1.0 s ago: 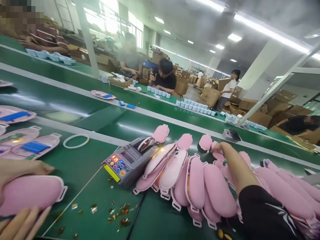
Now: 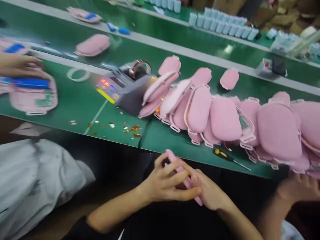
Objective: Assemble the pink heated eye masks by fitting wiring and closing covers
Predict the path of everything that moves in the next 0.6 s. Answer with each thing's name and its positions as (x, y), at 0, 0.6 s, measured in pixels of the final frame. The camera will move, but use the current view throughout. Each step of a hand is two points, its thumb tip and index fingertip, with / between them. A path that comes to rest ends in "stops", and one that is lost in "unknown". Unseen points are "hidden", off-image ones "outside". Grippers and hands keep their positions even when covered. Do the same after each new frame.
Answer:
pink heated eye mask with padded cover and wiring: (184, 177) (187, 190)
left hand: (190, 183)/(198, 190) (190, 210)/(188, 174)
right hand: (187, 174)/(170, 158) (192, 179)/(177, 176)

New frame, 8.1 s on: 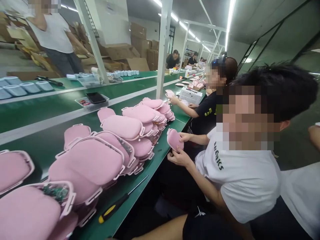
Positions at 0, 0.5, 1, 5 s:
right hand: (167, 154)/(164, 157) outside outside outside

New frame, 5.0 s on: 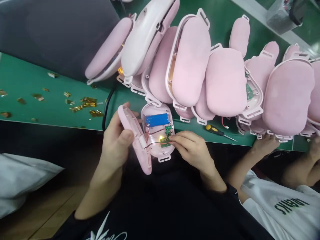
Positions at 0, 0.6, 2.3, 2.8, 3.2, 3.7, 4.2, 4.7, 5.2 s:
pink heated eye mask with padded cover and wiring: (150, 135) (148, 135) hidden (172, 128) (145, 137) (146, 136) (147, 137) (145, 136) (144, 134)

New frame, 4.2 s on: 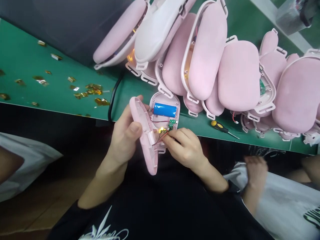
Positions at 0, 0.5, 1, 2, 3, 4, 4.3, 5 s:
pink heated eye mask with padded cover and wiring: (157, 128) (154, 127) (153, 125) (152, 125) (153, 126) (153, 126) (159, 127) (170, 145)
left hand: (135, 126)/(145, 100) (137, 126)/(142, 97) (137, 123)/(139, 92) (139, 125)/(138, 91) (141, 131)/(137, 92) unknown
right hand: (165, 137)/(162, 139) (168, 140)/(160, 140) (165, 134)/(162, 135) (163, 133)/(163, 136) (165, 132)/(159, 134) (167, 134)/(163, 135) (178, 136)/(175, 130) (192, 153)/(189, 134)

